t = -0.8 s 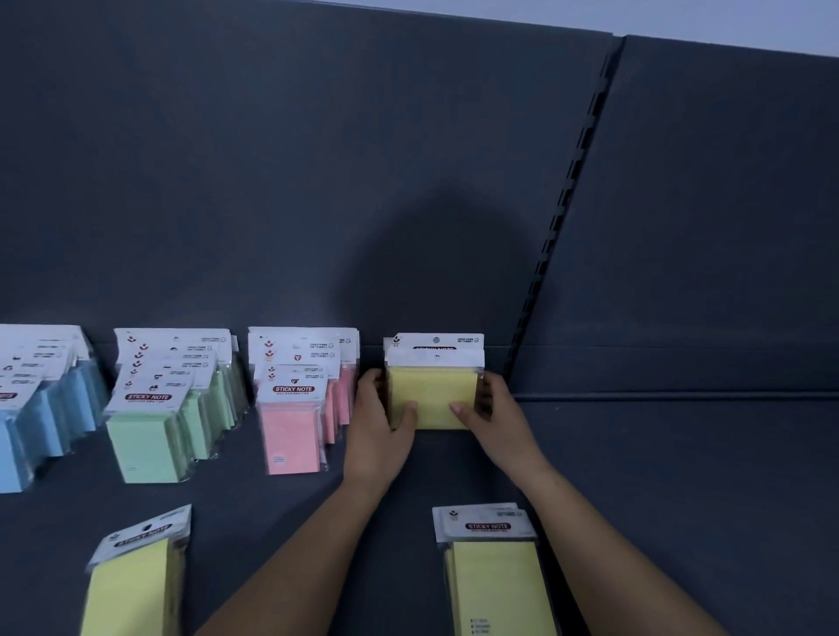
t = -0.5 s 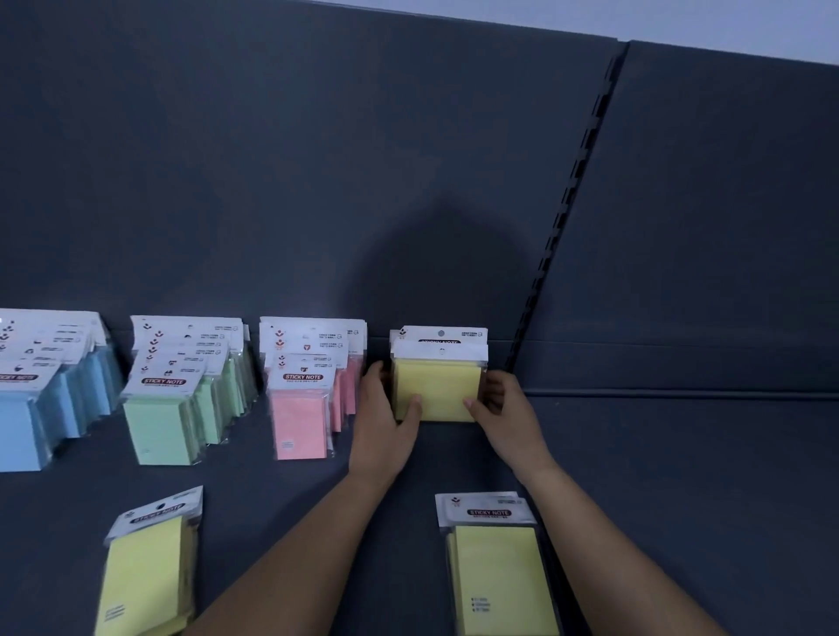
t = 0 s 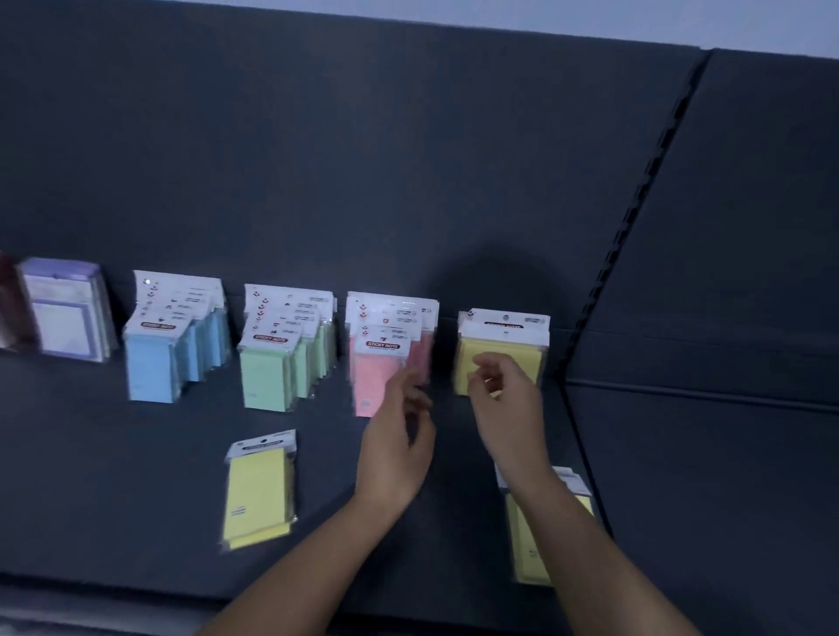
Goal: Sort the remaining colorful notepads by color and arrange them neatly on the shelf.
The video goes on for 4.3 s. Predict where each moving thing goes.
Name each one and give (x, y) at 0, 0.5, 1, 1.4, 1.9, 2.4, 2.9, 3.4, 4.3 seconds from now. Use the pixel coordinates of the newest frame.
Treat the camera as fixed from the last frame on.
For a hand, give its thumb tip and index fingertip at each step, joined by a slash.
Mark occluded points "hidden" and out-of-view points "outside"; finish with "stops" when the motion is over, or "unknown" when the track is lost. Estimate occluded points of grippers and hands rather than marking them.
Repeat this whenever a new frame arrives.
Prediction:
medium yellow sticky note packs: (535, 531) (535, 531) (544, 522) (522, 465) (503, 379) (502, 375) (504, 367) stops
narrow yellow sticky note packs: (260, 489) (260, 489) (260, 489) (260, 489) (260, 489) (260, 489) (260, 489) (269, 489) (416, 424)
left hand: (421, 414)/(420, 371) (484, 502)/(485, 490) (541, 530)/(519, 470) (504, 459)/(518, 435) (488, 391)/(468, 337) (496, 398)/(458, 353) (460, 422)/(446, 381) (241, 463)/(223, 470) (401, 430)/(388, 399)
right hand: (474, 372)/(471, 355) (529, 456)/(528, 432) (564, 490)/(582, 527) (546, 438)/(542, 438) (512, 382)/(529, 360) (514, 387)/(539, 358) (500, 402)/(500, 370) (288, 454)/(299, 477) (422, 435)/(430, 401)

